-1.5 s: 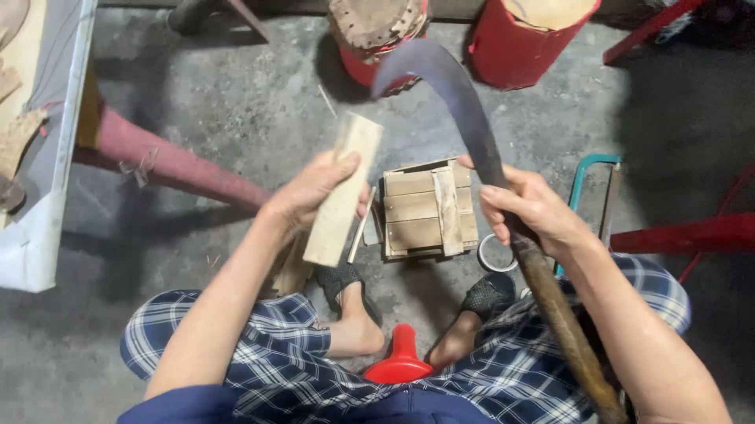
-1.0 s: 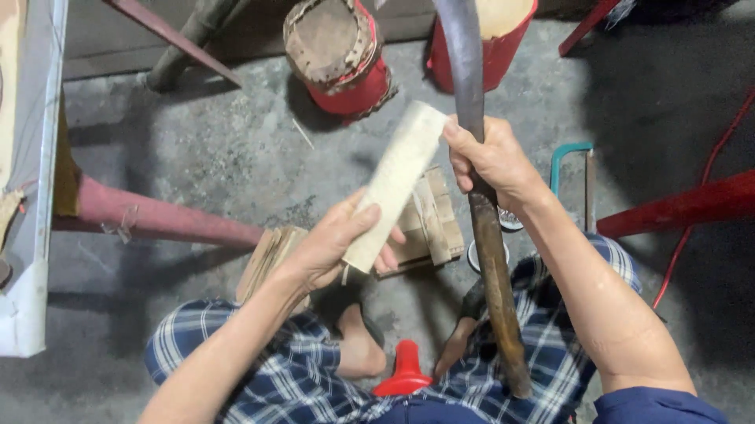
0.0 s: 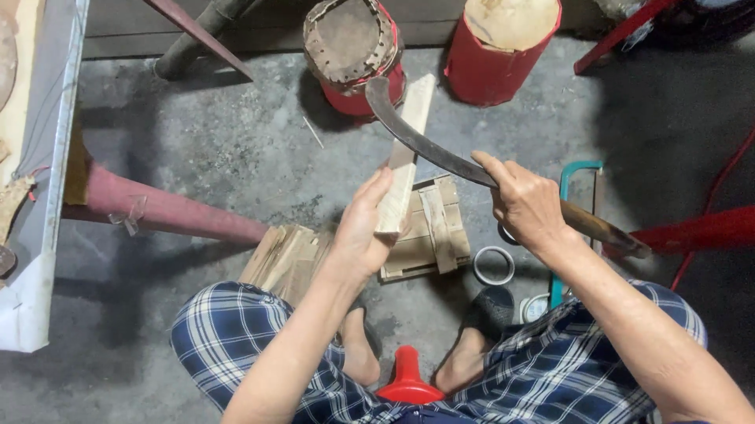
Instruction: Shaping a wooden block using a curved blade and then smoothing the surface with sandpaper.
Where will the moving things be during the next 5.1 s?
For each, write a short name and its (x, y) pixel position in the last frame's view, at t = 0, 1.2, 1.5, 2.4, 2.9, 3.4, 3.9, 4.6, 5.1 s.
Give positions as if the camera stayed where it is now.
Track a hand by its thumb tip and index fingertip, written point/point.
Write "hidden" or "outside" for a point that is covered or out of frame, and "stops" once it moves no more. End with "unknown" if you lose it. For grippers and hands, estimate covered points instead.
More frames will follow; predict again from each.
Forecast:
curved blade with wooden handle: (501, 185) (460, 217) (467, 190) (468, 193) (473, 182) (494, 159) (450, 212) (444, 215) (441, 221)
pale wooden slat: (405, 155) (379, 164) (380, 170) (389, 179) (392, 181) (401, 186) (369, 157) (368, 154) (375, 163)
left hand: (386, 168)/(401, 167) (365, 178)/(360, 157) (366, 184)/(356, 162) (378, 192)/(371, 166) (377, 197)/(371, 170) (380, 202)/(384, 170) (356, 178)/(372, 190) (355, 178)/(384, 159) (363, 181)/(387, 158)
right hand: (498, 177)/(478, 156) (462, 198)/(462, 202) (463, 192)/(461, 190) (465, 182)/(469, 183) (470, 174)/(470, 176) (481, 157)/(485, 161) (448, 205)/(447, 207) (444, 201)/(434, 203) (449, 210)/(429, 199)

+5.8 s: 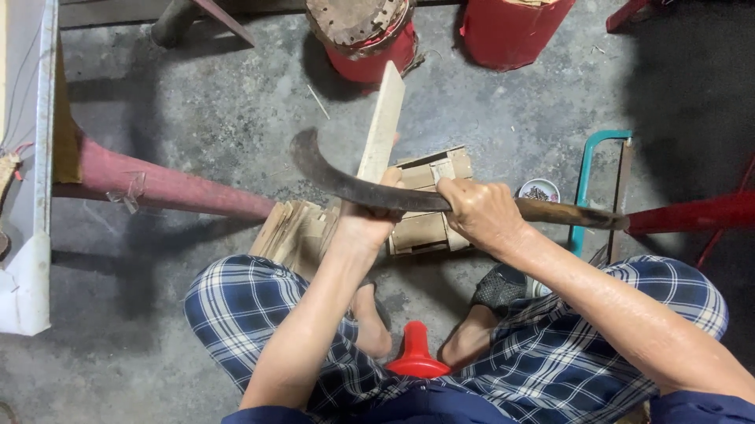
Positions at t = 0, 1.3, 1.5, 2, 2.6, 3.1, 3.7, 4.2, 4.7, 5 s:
curved blade with wooden handle: (454, 204) (491, 158) (474, 174) (480, 165) (508, 136) (466, 195) (482, 174) (507, 156) (485, 164) (485, 168)
pale wooden slat: (381, 135) (399, 158) (395, 158) (396, 162) (399, 158) (376, 138) (381, 142) (339, 174) (391, 187) (388, 190)
left hand: (373, 160)/(392, 133) (379, 180)/(379, 210) (377, 180)/(380, 208) (377, 184)/(383, 212) (382, 177)/(404, 155) (365, 162)/(380, 147) (368, 161)/(382, 151) (335, 153)/(352, 152) (389, 180)/(390, 141) (390, 182)/(379, 144)
right hand: (462, 191)/(446, 189) (478, 154)/(486, 159) (469, 168)/(473, 168) (475, 153)/(480, 160) (493, 121)/(507, 138) (463, 184)/(464, 188) (465, 166)/(476, 176) (483, 138)/(497, 169) (481, 163)/(483, 163) (482, 163)/(483, 162)

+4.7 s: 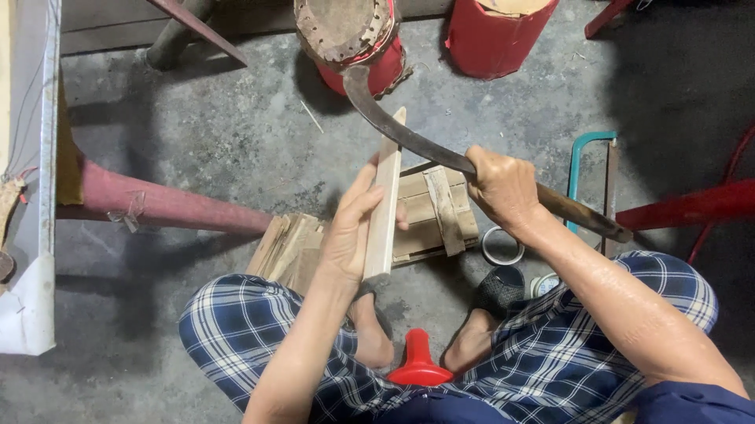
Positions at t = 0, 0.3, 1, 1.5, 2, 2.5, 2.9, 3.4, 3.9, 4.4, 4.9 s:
curved blade with wooden handle: (478, 170) (478, 173) (479, 169) (469, 176) (473, 166) (488, 162) (476, 174) (478, 161) (491, 152) (449, 222) (450, 212)
pale wooden slat: (386, 194) (383, 198) (390, 199) (389, 192) (398, 197) (394, 192) (388, 186) (389, 191) (389, 187) (368, 173) (373, 171)
left hand: (384, 187)/(384, 150) (384, 189)/(373, 152) (393, 191)/(375, 156) (388, 192)/(375, 162) (395, 194)/(386, 164) (382, 186)/(388, 158) (375, 185)/(387, 204) (377, 187)/(379, 217) (381, 186)/(390, 200) (361, 175)/(375, 175) (391, 195)/(372, 155)
right hand: (474, 168)/(476, 168) (475, 169)/(476, 168) (475, 164)/(477, 162) (468, 170)/(468, 172) (468, 157)/(471, 162) (485, 156)/(487, 160) (467, 171)/(470, 173) (471, 161)/(473, 166) (487, 146)/(494, 154) (440, 201)/(445, 212) (446, 203)/(440, 201)

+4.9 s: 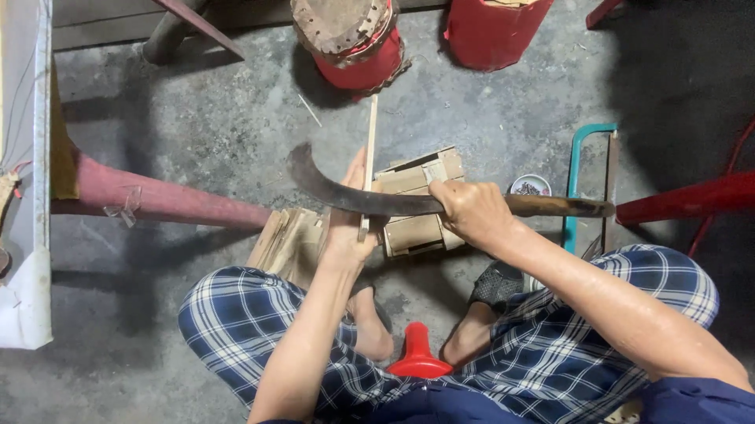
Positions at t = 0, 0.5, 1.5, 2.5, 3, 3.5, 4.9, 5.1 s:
curved blade with wooden handle: (448, 205) (451, 208) (472, 163) (468, 185) (491, 153) (489, 155) (459, 217) (467, 196)
pale wooden slat: (369, 165) (372, 166) (389, 190) (383, 180) (397, 186) (387, 185) (352, 159) (368, 166)
left hand: (388, 189)/(368, 149) (367, 178)/(364, 146) (375, 184)/(372, 161) (371, 181)/(382, 170) (382, 185)/(402, 165) (371, 178)/(407, 184) (351, 146)/(349, 130) (361, 164)/(365, 150)
right hand: (444, 196)/(438, 195) (445, 186)/(447, 192) (463, 158)/(467, 158) (458, 173)/(459, 176) (481, 149)/(488, 152) (474, 148)/(485, 159) (464, 210)/(455, 210) (463, 186)/(458, 191)

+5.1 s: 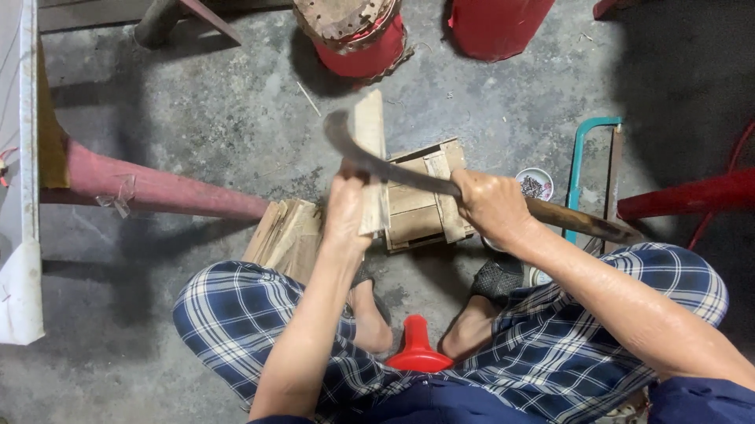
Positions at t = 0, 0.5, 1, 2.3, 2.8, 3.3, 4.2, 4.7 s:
curved blade with wooden handle: (470, 193) (471, 181) (475, 167) (455, 206) (456, 201) (469, 173) (467, 171) (461, 171)
pale wooden slat: (370, 163) (381, 174) (391, 180) (373, 160) (372, 165) (386, 176) (384, 192) (384, 189)
left hand: (364, 160)/(368, 145) (373, 170)/(363, 154) (382, 176)/(370, 154) (361, 161)/(371, 171) (374, 176)/(383, 165) (374, 170)/(387, 179) (377, 182)/(397, 183) (378, 184)/(400, 177)
right hand: (466, 184)/(461, 189) (463, 176)/(464, 172) (463, 166)/(466, 166) (451, 192)/(449, 196) (453, 191)/(450, 188) (459, 173)/(457, 172) (456, 173)/(458, 172) (455, 168)/(455, 170)

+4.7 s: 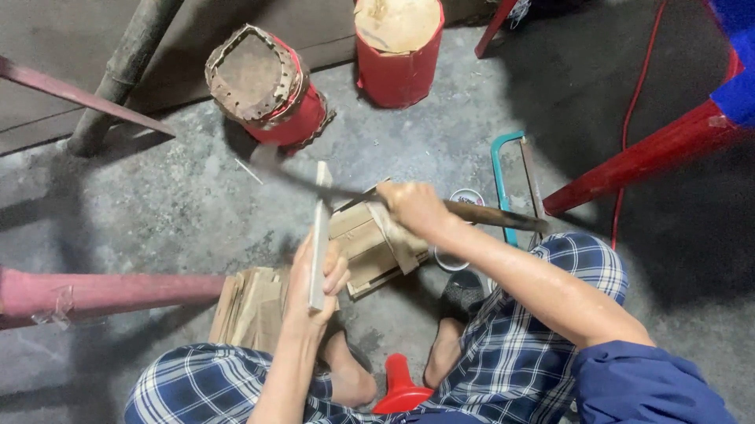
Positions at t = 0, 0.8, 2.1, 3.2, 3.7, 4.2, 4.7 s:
curved blade with wooden handle: (395, 200) (399, 198) (385, 219) (405, 190) (417, 183) (413, 190) (404, 208)
left hand: (313, 232)/(332, 222) (314, 228)/(333, 224) (297, 234)/(307, 253) (314, 228)/(332, 231) (314, 226)/(333, 212) (312, 229)/(322, 205) (310, 229)/(314, 208)
right hand: (389, 199)/(390, 201) (389, 204)/(394, 199) (382, 215)/(368, 209) (394, 195)/(399, 194) (409, 180)/(411, 179) (405, 194)/(406, 193) (394, 198)/(401, 200)

